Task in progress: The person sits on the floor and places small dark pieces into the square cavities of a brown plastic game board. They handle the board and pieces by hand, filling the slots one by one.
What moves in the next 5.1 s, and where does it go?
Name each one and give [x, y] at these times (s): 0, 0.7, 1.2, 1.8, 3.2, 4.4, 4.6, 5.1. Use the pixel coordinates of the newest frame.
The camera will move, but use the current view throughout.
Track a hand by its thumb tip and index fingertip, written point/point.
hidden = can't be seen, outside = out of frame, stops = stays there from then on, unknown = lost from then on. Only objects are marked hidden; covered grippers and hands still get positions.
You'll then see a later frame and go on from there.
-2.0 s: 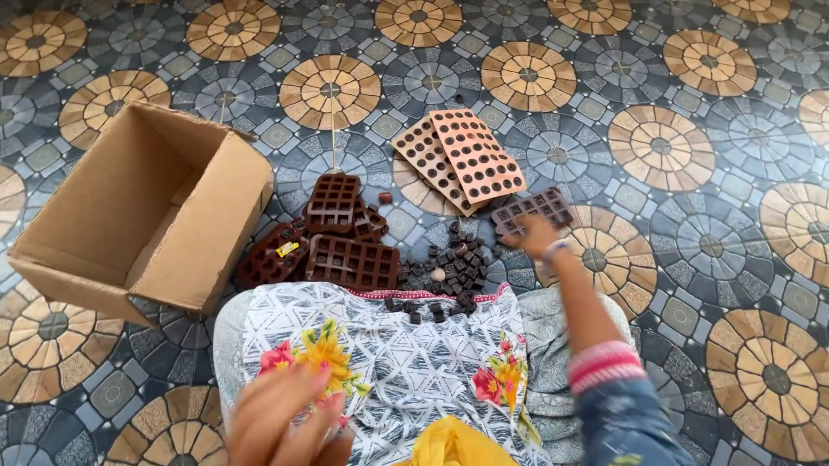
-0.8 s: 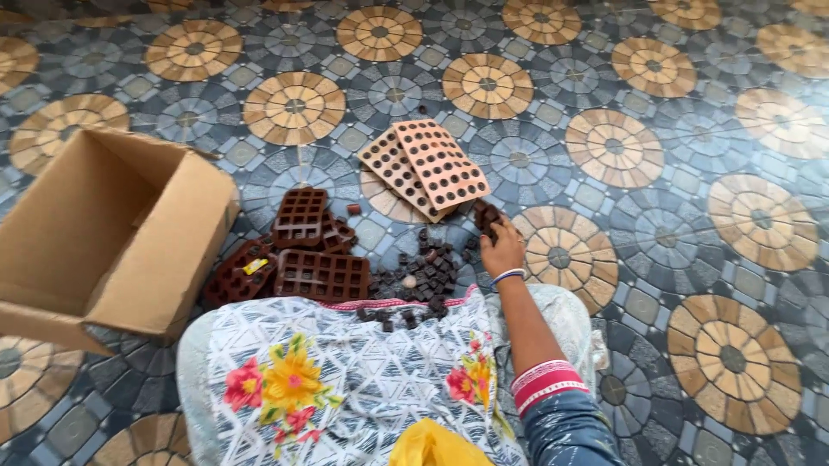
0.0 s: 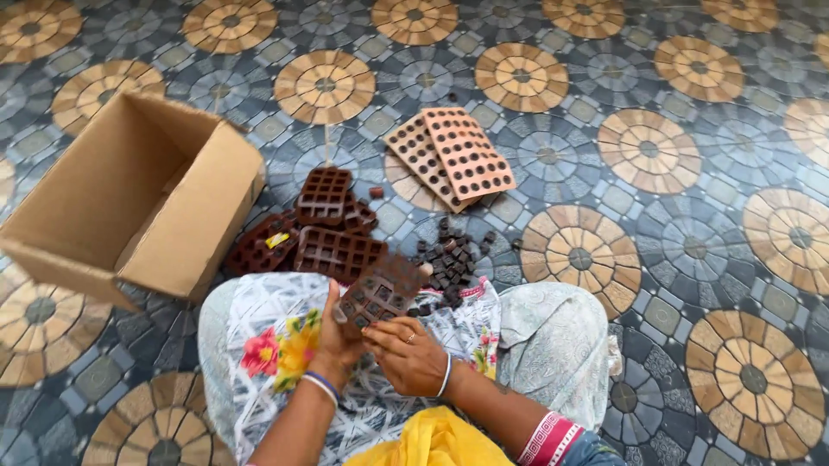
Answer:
brown grid tray filled with dark pieces: [382, 291] [379, 318] [381, 322] [386, 315] [541, 244] stops
brown square-cavity tray: [339, 256] [339, 256] [339, 256] [339, 256] [339, 256] [333, 247] [342, 247] [394, 293]
left hand: [332, 286]/[376, 288] [351, 299]/[381, 295] [363, 298]/[371, 293] [370, 298]/[377, 288] [364, 301]/[346, 277] [321, 251]/[321, 244] [321, 257]/[336, 249] [364, 287]/[365, 271]
right hand: [379, 357]/[368, 343] [403, 300]/[404, 275] [394, 313]/[399, 280] [400, 298]/[419, 262] [408, 311]/[406, 296] [409, 287]/[404, 277] [418, 275]/[413, 268] [433, 267]/[429, 261]

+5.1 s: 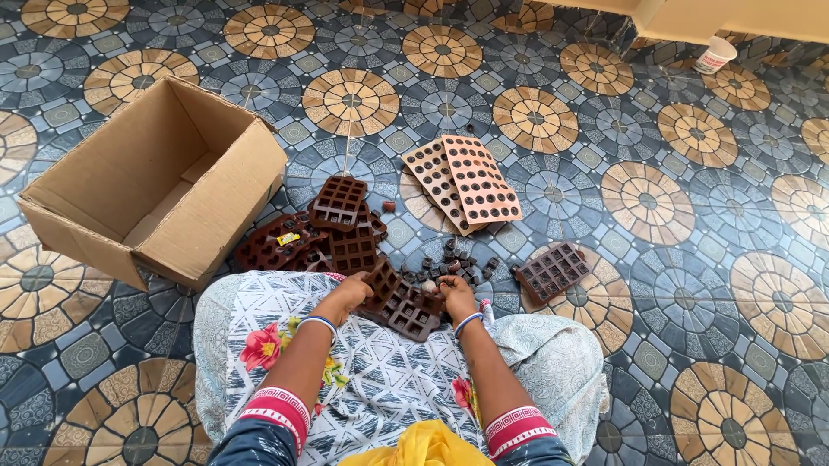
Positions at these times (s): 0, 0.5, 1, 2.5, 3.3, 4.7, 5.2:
left hand: [371, 291]/[373, 276] [379, 300]/[392, 268] [380, 307]/[400, 274] [374, 292]/[380, 275] [380, 295]/[391, 284] [380, 284]/[382, 279] [378, 275]/[377, 276]
right hand: [441, 281]/[438, 275] [417, 281]/[417, 274] [412, 278]/[413, 274] [458, 294]/[460, 283] [385, 292]/[394, 284] [441, 303]/[439, 289] [440, 301]/[443, 286]

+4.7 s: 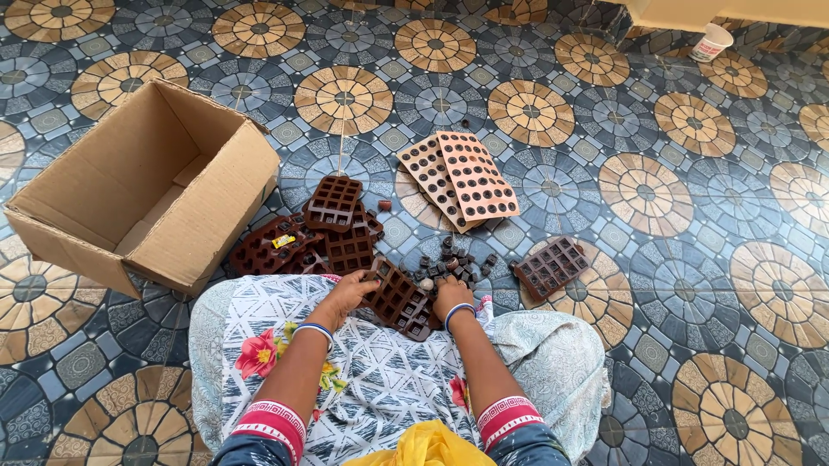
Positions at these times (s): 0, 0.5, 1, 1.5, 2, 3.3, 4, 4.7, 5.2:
small dark piece: hidden hidden [429, 274] [377, 289] [378, 293] hidden hidden hidden hidden
left hand: [378, 282]/[379, 276] [375, 273]/[374, 274] [375, 274]/[380, 276] [373, 278]/[386, 281] [375, 276]/[384, 281] [378, 289]/[376, 278] [381, 295]/[383, 277] [382, 301]/[390, 280] [387, 301]/[389, 284]
right hand: [439, 299]/[438, 284] [439, 297]/[442, 281] [424, 281]/[428, 268] [385, 299]/[378, 274] [385, 295]/[382, 286] [440, 300]/[440, 286] [410, 281]/[405, 272] [405, 284]/[406, 279] [399, 288]/[402, 269]

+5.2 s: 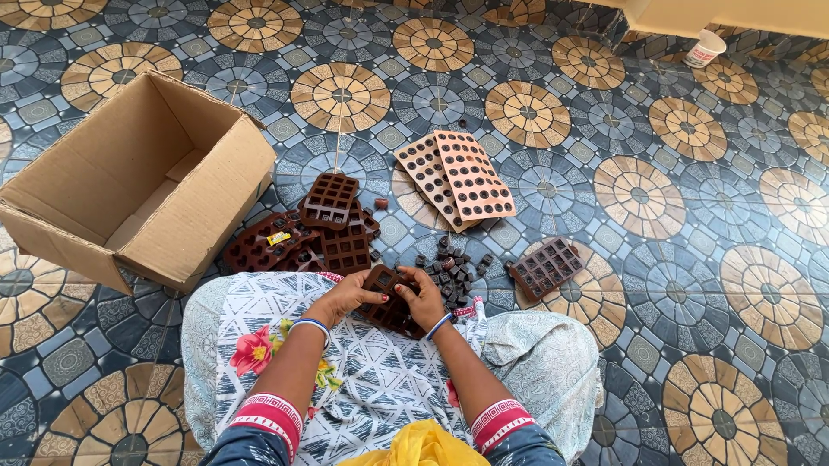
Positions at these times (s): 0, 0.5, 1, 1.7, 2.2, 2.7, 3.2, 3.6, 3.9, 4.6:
small dark piece: hidden hidden hidden [413, 282] [389, 289] [385, 293] hidden hidden hidden hidden
left hand: [384, 300]/[386, 283] [374, 294]/[370, 276] [374, 292]/[371, 276] [375, 288]/[374, 278] stops
right hand: [397, 288]/[399, 269] [442, 291]/[446, 278] [441, 295]/[446, 282] [406, 293]/[407, 275] [388, 301]/[392, 291] [386, 304]/[387, 295] [397, 310]/[380, 295] [443, 296]/[443, 285] [447, 300]/[451, 294] [393, 304]/[389, 293]

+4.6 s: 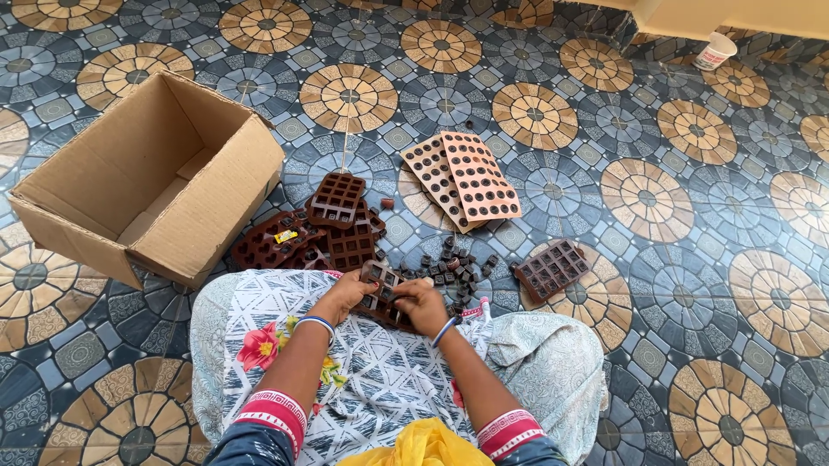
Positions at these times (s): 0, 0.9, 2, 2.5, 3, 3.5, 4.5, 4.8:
small dark piece: hidden hidden hidden hidden hidden [421, 285] [401, 286] hidden
right hand: [398, 303]/[394, 292] [388, 309]/[390, 299] [440, 297]/[438, 279] [442, 295]/[440, 285] [443, 288]/[447, 281] [410, 287]/[416, 279] [403, 298]/[407, 290] [404, 295]/[406, 288]

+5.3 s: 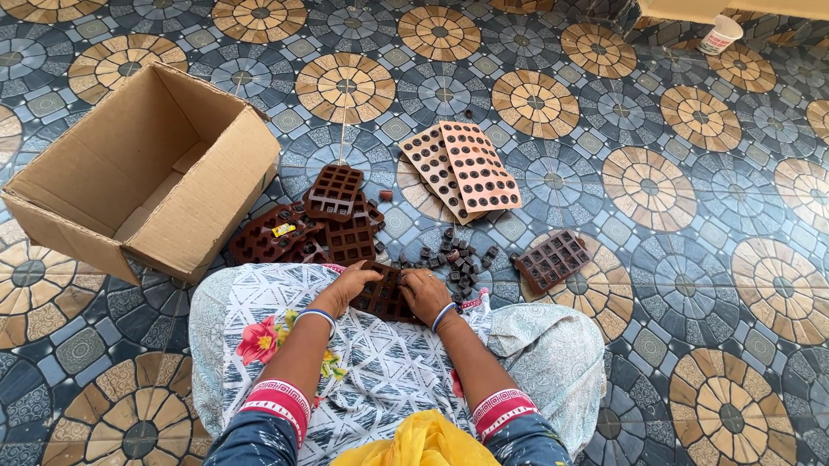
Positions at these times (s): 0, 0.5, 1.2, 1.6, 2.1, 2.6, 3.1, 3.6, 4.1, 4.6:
small dark piece: hidden hidden hidden hidden [434, 268] [401, 286] [397, 285] hidden hidden hidden
left hand: [380, 274]/[381, 270] [381, 277]/[379, 266] [383, 285]/[360, 264] [389, 289]/[389, 282] [386, 285]/[380, 281] [384, 276]/[380, 278] [383, 273]/[374, 275] [383, 274]/[358, 268] stops
right hand: [403, 287]/[405, 282] [406, 283]/[410, 264] [444, 284]/[451, 268] [450, 284]/[451, 276] [432, 276]/[433, 268] [400, 297]/[401, 281] [400, 291]/[400, 283] [430, 278]/[425, 273] [444, 296]/[446, 286] [441, 296]/[443, 287]

